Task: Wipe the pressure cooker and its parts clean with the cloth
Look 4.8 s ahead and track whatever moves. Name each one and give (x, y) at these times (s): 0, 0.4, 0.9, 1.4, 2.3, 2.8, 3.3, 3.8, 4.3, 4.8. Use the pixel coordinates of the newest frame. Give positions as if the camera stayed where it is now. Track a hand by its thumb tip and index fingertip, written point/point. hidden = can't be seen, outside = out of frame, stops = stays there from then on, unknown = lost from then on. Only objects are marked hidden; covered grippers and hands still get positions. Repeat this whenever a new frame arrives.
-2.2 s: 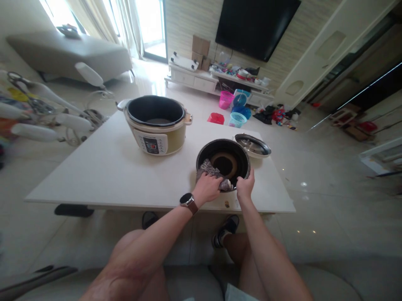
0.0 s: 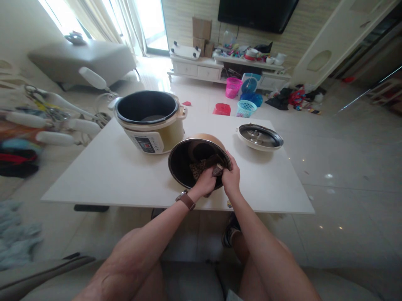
brown patterned cloth: (207, 166) (203, 167) (204, 167) (215, 168) (205, 167) (204, 166) (199, 167) (216, 169) (202, 168) (201, 166)
black and copper inner pot: (199, 162) (210, 163) (208, 162) (207, 161) (207, 161) (200, 160) (206, 163) (205, 162) (208, 163) (202, 161)
left hand: (214, 174)/(223, 164) (208, 182)/(215, 180) (209, 179)/(218, 176) (219, 175)/(230, 167) (207, 179)/(218, 175) (209, 175)/(220, 166) (205, 180)/(213, 177) (217, 171)/(219, 162) (207, 182)/(216, 179) (204, 178)/(216, 173)
right hand: (224, 168)/(225, 151) (233, 164)/(232, 147) (228, 162)/(233, 155) (229, 161)/(231, 153) (228, 167)/(233, 157) (224, 165)/(221, 156) (231, 161)/(229, 149) (229, 163)/(228, 150) (233, 163)/(230, 151) (225, 158)/(225, 153)

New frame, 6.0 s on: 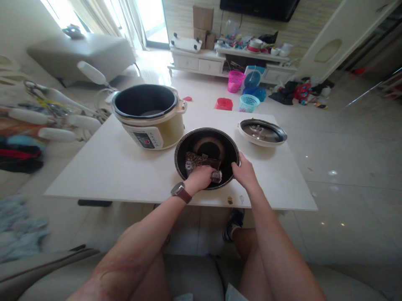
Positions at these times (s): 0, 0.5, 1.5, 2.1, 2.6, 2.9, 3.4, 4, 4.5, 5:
left hand: (209, 176)/(217, 175) (207, 172)/(218, 167) (208, 171)/(222, 168) (208, 173)/(223, 170) (210, 176)/(226, 172) (212, 175)/(225, 169) (207, 177)/(219, 175) (205, 174)/(214, 172) (210, 170)/(220, 165) (205, 175)/(212, 174)
right hand: (233, 164)/(230, 152) (225, 165)/(225, 148) (226, 163)/(227, 147) (226, 163)/(225, 146) (226, 165)/(228, 150) (226, 166)/(226, 153) (229, 164)/(225, 150) (223, 165)/(223, 150) (224, 165)/(223, 151) (227, 164)/(224, 149)

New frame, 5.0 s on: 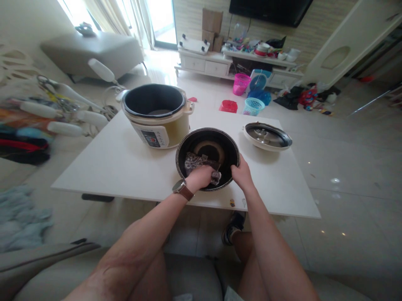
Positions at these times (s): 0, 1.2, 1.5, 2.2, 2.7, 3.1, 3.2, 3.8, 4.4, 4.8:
brown patterned cloth: (201, 165) (205, 165) (205, 165) (207, 164) (206, 164) (210, 165) (211, 166) (212, 165) (210, 166) (208, 164)
left hand: (209, 176)/(215, 175) (211, 177)/(218, 176) (212, 175)/(219, 175) (211, 178)/(218, 178) (212, 175)/(221, 173) (215, 174)/(226, 169) (215, 174)/(226, 171) (215, 177)/(225, 178) stops
right hand: (232, 167)/(228, 151) (233, 166)/(231, 150) (229, 168)/(231, 153) (237, 167)/(234, 150) (231, 167)/(232, 152) (230, 168)/(230, 152) (231, 168)/(230, 152) (237, 167)/(238, 152) (236, 166)/(233, 151) (237, 164)/(236, 150)

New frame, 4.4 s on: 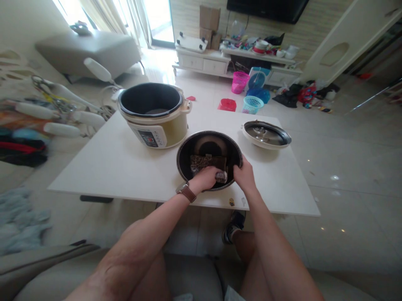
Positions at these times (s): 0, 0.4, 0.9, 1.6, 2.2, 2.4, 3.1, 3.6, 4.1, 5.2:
brown patterned cloth: (209, 166) (207, 164) (205, 155) (207, 163) (208, 162) (209, 161) (205, 162) stops
left hand: (213, 177)/(224, 176) (213, 177)/(221, 176) (208, 159)/(214, 144) (212, 177)/(221, 177) (210, 173)/(222, 171) (211, 172)/(222, 169) (209, 175)/(218, 174) (209, 173)/(219, 172) (211, 175)/(219, 173) (209, 174)/(216, 174)
right hand: (235, 165)/(232, 150) (236, 163)/(235, 148) (233, 166)/(235, 148) (235, 166)/(235, 150) (232, 163)/(233, 154) (233, 163)/(234, 154) (235, 165)/(233, 152) (225, 167)/(226, 155) (233, 167)/(233, 150) (232, 167)/(233, 150)

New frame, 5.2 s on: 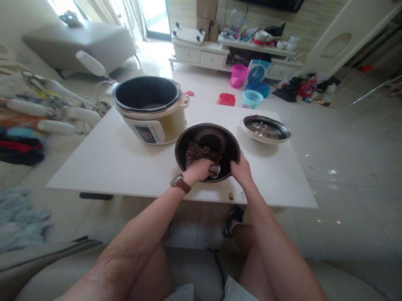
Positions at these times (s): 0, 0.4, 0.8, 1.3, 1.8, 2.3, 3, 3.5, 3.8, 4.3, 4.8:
brown patterned cloth: (203, 156) (203, 155) (202, 152) (201, 155) (202, 156) (201, 156) (209, 160) (201, 146) (202, 143) (199, 155) (200, 154)
black and copper inner pot: (208, 151) (207, 150) (205, 147) (202, 143) (208, 151) (206, 151) (206, 151) (206, 152) (204, 150) (204, 153) (202, 148)
left hand: (208, 170)/(215, 170) (207, 170)/(216, 167) (208, 160)/(211, 161) (208, 169)/(218, 164) (206, 170)/(212, 170) (207, 170)/(214, 168) (212, 171)/(224, 165) (198, 155)/(208, 145) (202, 158)/(213, 143) (201, 168)/(208, 168) (203, 166)/(213, 163)

